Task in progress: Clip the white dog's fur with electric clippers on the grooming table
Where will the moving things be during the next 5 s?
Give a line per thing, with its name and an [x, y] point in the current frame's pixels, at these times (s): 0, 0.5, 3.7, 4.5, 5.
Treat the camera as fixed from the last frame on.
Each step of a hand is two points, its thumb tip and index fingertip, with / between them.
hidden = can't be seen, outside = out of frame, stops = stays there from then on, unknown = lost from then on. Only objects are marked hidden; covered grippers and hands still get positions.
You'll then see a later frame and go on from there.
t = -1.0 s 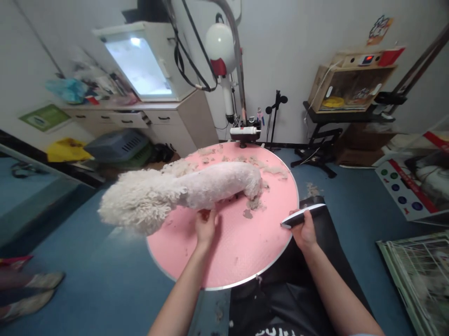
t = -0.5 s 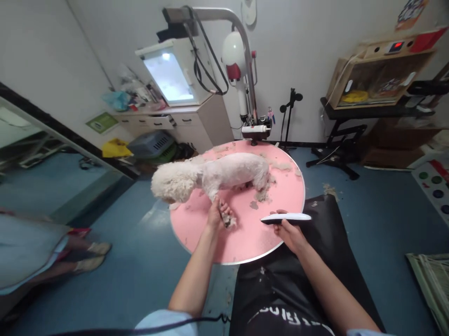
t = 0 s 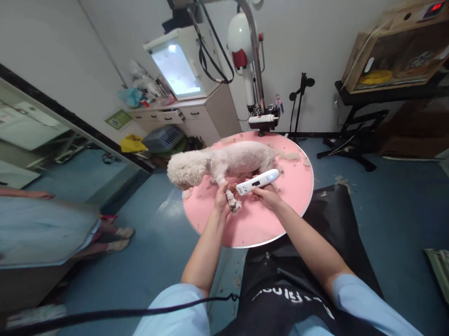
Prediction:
white and black electric clippers: [258, 182] [248, 177] [249, 192] [266, 183] [263, 184]
left hand: [230, 179]/[231, 186] [229, 180]/[227, 186] [232, 177]/[231, 187] [240, 179]/[238, 183] [240, 181]/[240, 185]
right hand: [251, 189]/[253, 180] [245, 180]/[247, 176] [245, 199]/[248, 195] [260, 181]/[265, 184] [258, 181]/[262, 183]

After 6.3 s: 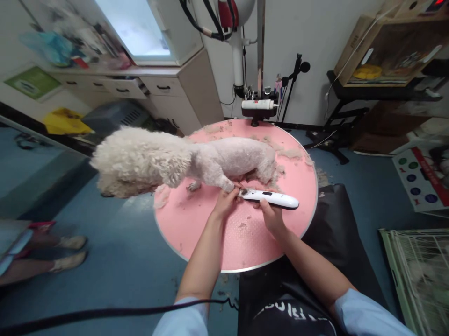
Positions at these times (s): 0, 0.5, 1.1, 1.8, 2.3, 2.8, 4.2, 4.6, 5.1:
white and black electric clippers: [271, 198] [270, 189] [279, 184] [267, 187] [260, 183] [269, 189] [263, 193] [276, 200] [271, 224]
left hand: [241, 188]/[239, 187] [241, 186]/[238, 187] [241, 188]/[238, 186] [238, 185]/[236, 186] [239, 186]/[236, 187] [239, 188]/[237, 187] [230, 187]/[228, 184] [225, 191]/[223, 189] [235, 202]/[231, 201]
right hand: [260, 198]/[266, 192] [260, 193]/[265, 184] [273, 188]/[273, 182] [260, 197]/[263, 183] [254, 192]/[254, 180] [258, 194]/[260, 185] [252, 197]/[259, 187] [262, 208]/[264, 207] [262, 229]/[264, 229]

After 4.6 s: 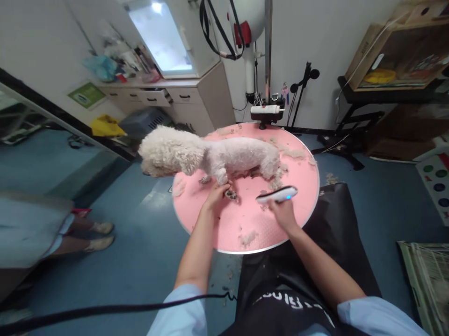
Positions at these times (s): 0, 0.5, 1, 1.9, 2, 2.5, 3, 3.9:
white and black electric clippers: [277, 195] [271, 217] [283, 216] [307, 213] [313, 209] [325, 197] [321, 193] [308, 195]
small white dog: [216, 159] [218, 160] [231, 178] [227, 171] [228, 171] [228, 176] [228, 178] [236, 178]
left hand: [231, 186]/[230, 184] [239, 194]/[236, 194] [275, 201]/[268, 204] [265, 197]/[265, 194] [264, 194]/[266, 190] [275, 189]/[263, 195] [276, 191]/[265, 195] [285, 176]/[275, 191]
right hand: [264, 201]/[266, 201] [263, 220]/[265, 221] unknown

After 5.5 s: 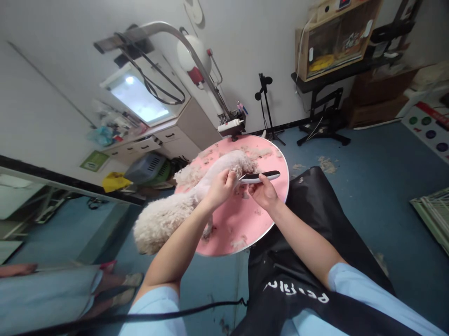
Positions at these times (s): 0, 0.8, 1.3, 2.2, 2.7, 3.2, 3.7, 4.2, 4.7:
white and black electric clippers: [260, 177] [266, 176] [269, 172] [271, 169] [272, 166] [278, 168] [276, 171] [273, 174] [277, 175]
left hand: [234, 172]/[232, 182] [237, 174]/[234, 184] [239, 175]/[237, 186] [242, 179]/[237, 189] [244, 181]/[242, 186] [248, 186]/[246, 186] [246, 185]/[245, 188] [246, 189]/[245, 192] [247, 191]/[244, 195]
right hand: [256, 173]/[255, 177] [262, 172]/[262, 174] [264, 168]/[263, 171] [267, 164]/[266, 169] [265, 169]/[269, 168] [264, 173]/[268, 168] [260, 179]/[264, 170] [267, 171]/[264, 174] [260, 184]/[260, 174]

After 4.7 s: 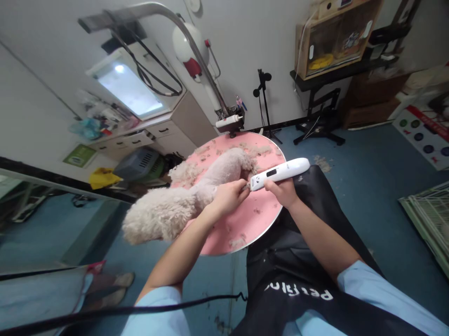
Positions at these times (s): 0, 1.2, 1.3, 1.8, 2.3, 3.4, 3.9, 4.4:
white and black electric clippers: [279, 174] [276, 179] [277, 176] [271, 173] [270, 172] [263, 182] [274, 181] [277, 177]
left hand: [247, 190]/[244, 194] [243, 190]/[242, 198] [243, 190]/[242, 198] [246, 194]/[241, 198] [245, 194]/[244, 196] [251, 198]/[243, 198] [241, 177]/[242, 177] [238, 174]/[239, 174]
right hand: [261, 182]/[262, 172] [267, 184]/[269, 177] [267, 182]/[269, 175] [260, 184]/[262, 172] [262, 177]/[263, 169] [264, 170]/[263, 181] [268, 181]/[268, 182] [267, 181]/[270, 178]

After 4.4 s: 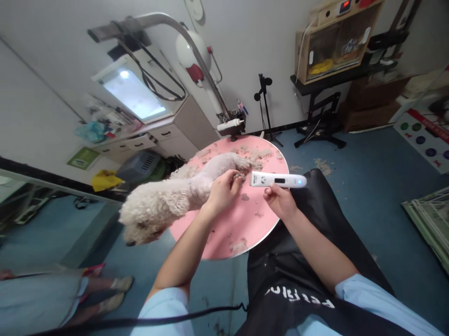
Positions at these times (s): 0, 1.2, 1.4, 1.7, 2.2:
left hand: [239, 178]/[241, 177] [245, 187]/[247, 183] stops
right hand: [268, 185]/[272, 182] [268, 179]/[273, 179] [265, 176]/[269, 179] [266, 186]/[274, 182] [270, 184]/[275, 176]

